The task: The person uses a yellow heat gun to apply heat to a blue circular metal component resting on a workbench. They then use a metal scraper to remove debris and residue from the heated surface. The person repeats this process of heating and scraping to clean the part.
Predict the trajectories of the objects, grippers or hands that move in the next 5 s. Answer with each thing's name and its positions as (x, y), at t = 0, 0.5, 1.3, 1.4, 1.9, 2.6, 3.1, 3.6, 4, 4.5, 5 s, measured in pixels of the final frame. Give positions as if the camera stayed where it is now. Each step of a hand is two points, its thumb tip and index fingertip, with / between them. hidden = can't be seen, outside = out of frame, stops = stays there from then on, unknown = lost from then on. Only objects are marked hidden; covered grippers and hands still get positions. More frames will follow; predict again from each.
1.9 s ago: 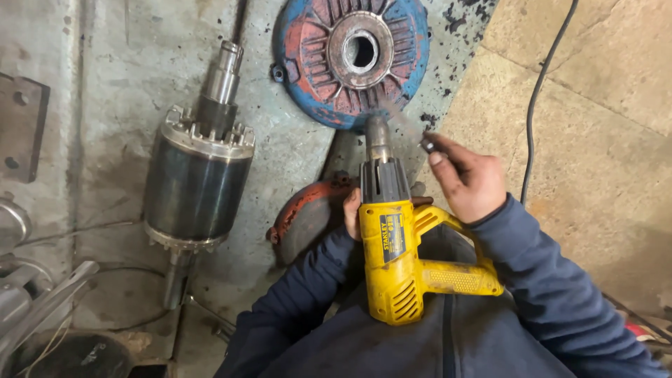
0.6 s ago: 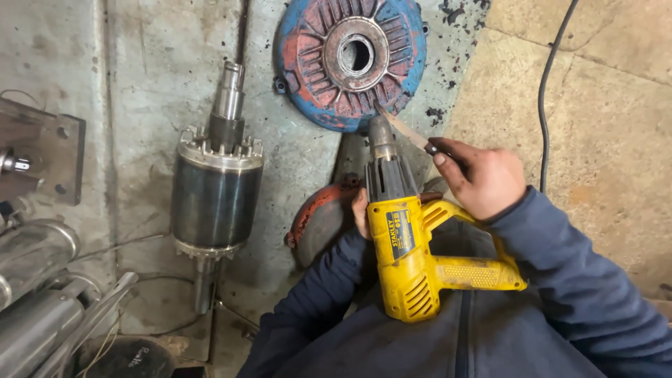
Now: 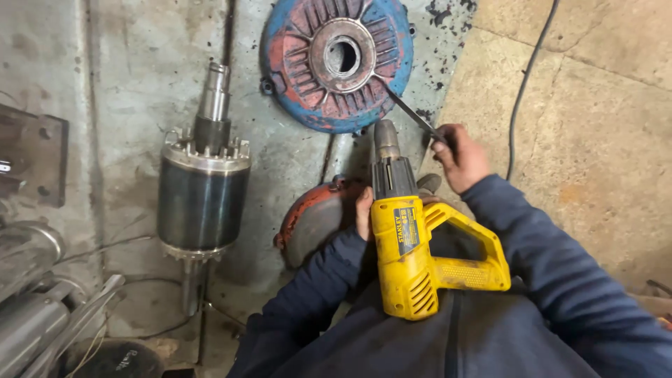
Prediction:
thin metal scraper blade: (419, 120) (428, 136) (429, 121) (428, 121) (430, 122) (422, 134) (424, 134) (427, 127) (425, 135) (423, 129) (435, 134)
left hand: (362, 186)/(417, 193) (368, 186)/(423, 196) (367, 183)/(428, 188) (368, 183)/(429, 188) (368, 184)/(435, 196) (366, 187)/(435, 199) (365, 190)/(431, 194) (363, 190)/(427, 192) (364, 191)/(432, 196) (363, 193)/(432, 198) (370, 186)/(431, 192)
right hand: (437, 144)/(439, 130) (450, 160)/(445, 130) (457, 156)/(443, 131) (457, 157)/(442, 131) (457, 159)/(442, 133) (452, 158)/(439, 132) (457, 156)/(438, 134) (445, 158)/(437, 133) (445, 160)/(440, 135) (440, 161)/(435, 139) (443, 150)/(450, 137)

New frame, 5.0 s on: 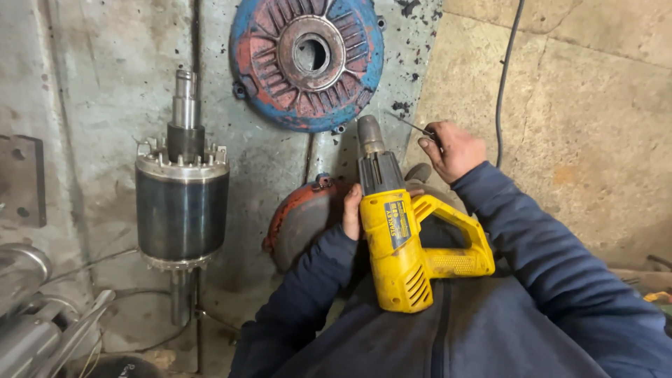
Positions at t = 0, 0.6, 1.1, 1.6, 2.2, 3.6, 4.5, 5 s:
yellow heat gun: (394, 231) (388, 233) (383, 237) (380, 239) (385, 238) stops
thin metal scraper blade: (414, 126) (415, 116) (389, 69) (377, 76) (398, 48) (395, 129) (385, 128) (391, 125)
left hand: (350, 183)/(414, 185) (344, 186)/(410, 180) (338, 188)/(408, 190) (336, 188)/(403, 183) (343, 187)/(412, 189) (341, 188)/(404, 201) (341, 190)/(405, 191) (343, 188)/(409, 191)
right hand: (423, 141)/(429, 129) (442, 111)/(440, 95) (415, 58)/(434, 63) (393, 64)/(415, 68) (417, 36)/(431, 40) (419, 132)/(418, 154) (403, 147)/(404, 151) (406, 142)/(411, 148)

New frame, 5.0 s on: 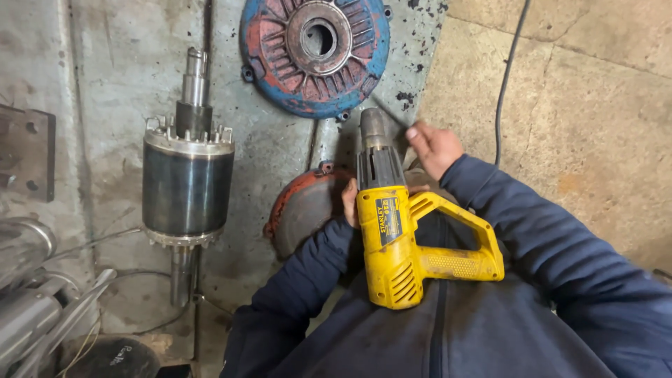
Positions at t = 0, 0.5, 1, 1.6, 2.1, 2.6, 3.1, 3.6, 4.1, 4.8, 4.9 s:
yellow heat gun: (387, 227) (387, 227) (390, 225) (388, 224) (389, 210) (394, 212) (404, 197) (398, 203) (391, 217) (390, 213) (390, 210)
thin metal scraper blade: (395, 117) (401, 111) (406, 84) (398, 132) (388, 132) (386, 120) (382, 126) (381, 119) (377, 117) stops
left hand: (345, 176)/(411, 182) (342, 180)/(414, 176) (347, 175)/(411, 175) (340, 190)/(394, 189) (343, 178)/(378, 170) (351, 179)/(382, 171) (359, 170)/(373, 162) (354, 176)/(381, 166) (344, 185)/(393, 180) (345, 184)/(390, 180) (345, 181)/(384, 175)
right hand: (409, 133)/(414, 141) (418, 117)/(427, 116) (418, 90)/(434, 83) (419, 140)/(419, 130) (410, 136)/(404, 129) (418, 131)/(406, 120) (407, 135)/(407, 128) (404, 125)/(400, 115) (397, 120)/(388, 111) stops

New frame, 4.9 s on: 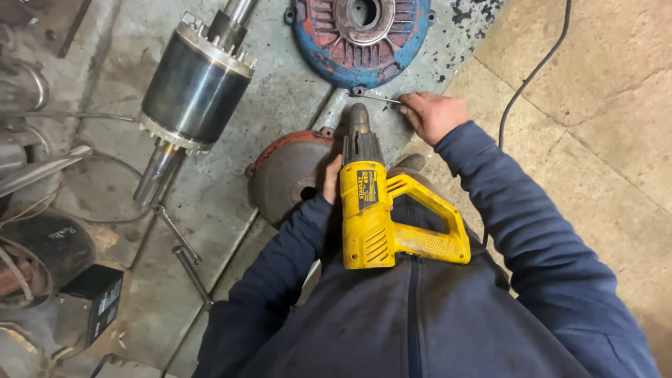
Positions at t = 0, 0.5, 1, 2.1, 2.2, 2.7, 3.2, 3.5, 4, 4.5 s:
yellow heat gun: (366, 196) (365, 195) (364, 194) (366, 200) (368, 198) (416, 151) (472, 116) (474, 101) (430, 118) (438, 102)
thin metal scraper blade: (385, 99) (390, 102) (383, 97) (428, 23) (435, 41) outside outside outside outside outside
left hand: (337, 154)/(373, 164) (335, 154)/(372, 165) (334, 152)/(374, 165) (329, 150)/(391, 168) (330, 146)/(393, 163) (367, 109)/(417, 107) (411, 98)/(464, 76) (415, 85)/(469, 61) (369, 97)/(423, 72) (379, 86)/(434, 61)
right hand: (401, 110)/(402, 101) (394, 107)/(406, 105) (389, 106)/(403, 101) (442, 38)/(456, 45) (447, 56)/(460, 60) outside outside outside outside outside

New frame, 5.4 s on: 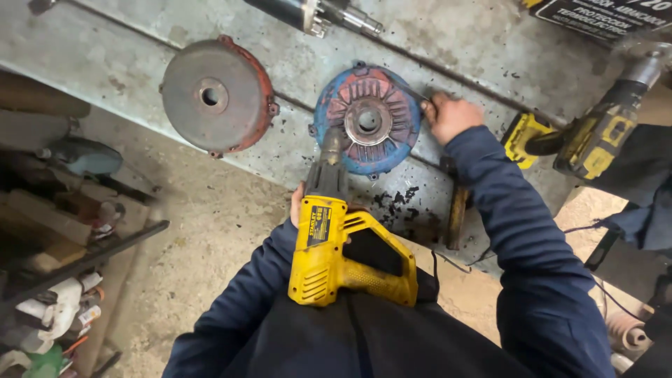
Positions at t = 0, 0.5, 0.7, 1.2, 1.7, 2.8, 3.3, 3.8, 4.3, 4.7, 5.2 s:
yellow heat gun: (320, 230) (303, 202) (287, 179) (252, 168) (245, 177) (249, 196) (271, 202) (284, 208) (288, 208) (283, 208) (281, 208)
thin metal scraper blade: (414, 94) (394, 92) (393, 78) (369, 92) (341, 97) (347, 104) (340, 109) (342, 92) (343, 92) (332, 120) (344, 129)
left hand: (300, 180)/(347, 202) (295, 151)/(330, 179) (286, 132)/(315, 168) (263, 123)/(281, 159) (252, 129)/(277, 168) (236, 146)/(276, 173) (267, 154)/(299, 188) (281, 162)/(313, 196) (282, 164)/(316, 195) (282, 163)/(316, 194) (276, 162)/(308, 189)
right hand: (423, 104)/(434, 103) (399, 99)/(413, 103) (397, 87)/(416, 101) (369, 102)/(387, 113) (353, 110)/(360, 100) (353, 110)/(372, 109) (349, 114)/(366, 113) (351, 99)/(369, 96) (351, 96)/(370, 94) (347, 126)/(365, 120) (366, 128)/(373, 121)

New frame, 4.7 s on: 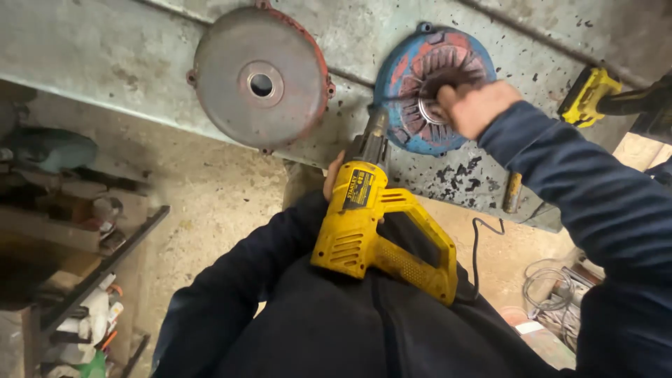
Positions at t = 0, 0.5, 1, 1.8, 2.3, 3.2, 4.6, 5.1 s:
yellow heat gun: (356, 198) (357, 199) (357, 198) (358, 200) (338, 191) (323, 178) (328, 177) (323, 176)
thin metal scraper blade: (415, 99) (421, 105) (421, 104) (425, 111) (426, 89) (440, 62) (427, 101) (410, 104)
left hand: (347, 149)/(391, 179) (341, 149)/(384, 176) (343, 152)/(386, 179) (346, 150)/(384, 174) (331, 144)/(369, 180) (313, 133)/(347, 167) (323, 128)/(359, 165) (324, 126)/(358, 167)
right hand: (438, 107)/(455, 97) (452, 104)/(458, 95) (457, 107)/(457, 96) (442, 81)/(462, 78) (440, 96)/(454, 88) (486, 117)/(496, 110) (455, 79)/(465, 69) (424, 115)/(438, 114)

